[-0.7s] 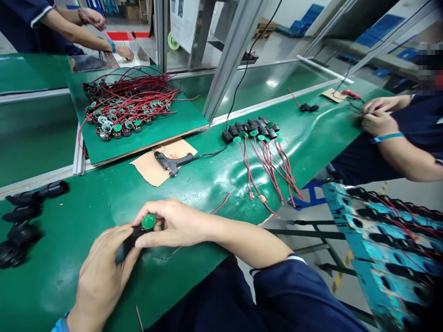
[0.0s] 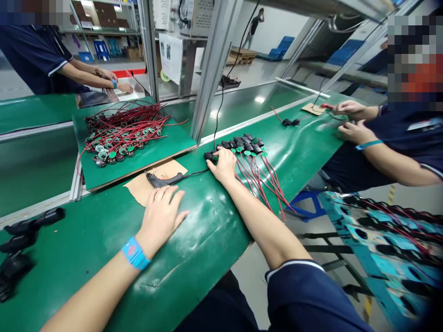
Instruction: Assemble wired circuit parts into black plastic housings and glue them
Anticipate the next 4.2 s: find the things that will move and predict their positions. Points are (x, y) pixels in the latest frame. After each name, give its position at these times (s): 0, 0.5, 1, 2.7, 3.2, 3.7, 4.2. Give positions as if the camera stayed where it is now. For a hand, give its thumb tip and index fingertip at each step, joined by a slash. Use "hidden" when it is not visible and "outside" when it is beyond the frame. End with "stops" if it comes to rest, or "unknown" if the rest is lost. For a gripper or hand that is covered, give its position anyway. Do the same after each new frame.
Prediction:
black housing with green wired circuit board: (212, 158) (226, 147) (235, 144) hidden hidden hidden hidden
bunch of assembled black housings with red wires: (244, 148) (244, 148) (246, 146) (251, 131) stops
black plastic housing: (51, 217) (51, 217) (51, 217) (51, 217) (51, 217) (51, 217) (71, 224)
round circuit part with red wires: hidden hidden hidden hidden hidden (137, 156) (130, 163)
left hand: (187, 210)/(182, 193) (174, 181)/(178, 178) (226, 165)/(233, 137) unknown
right hand: (209, 160)/(213, 154) (226, 148)/(230, 143) (250, 174)/(264, 159) (286, 147)/(279, 145) (163, 159)/(160, 157) (136, 154)/(134, 153) (125, 167)/(129, 165)

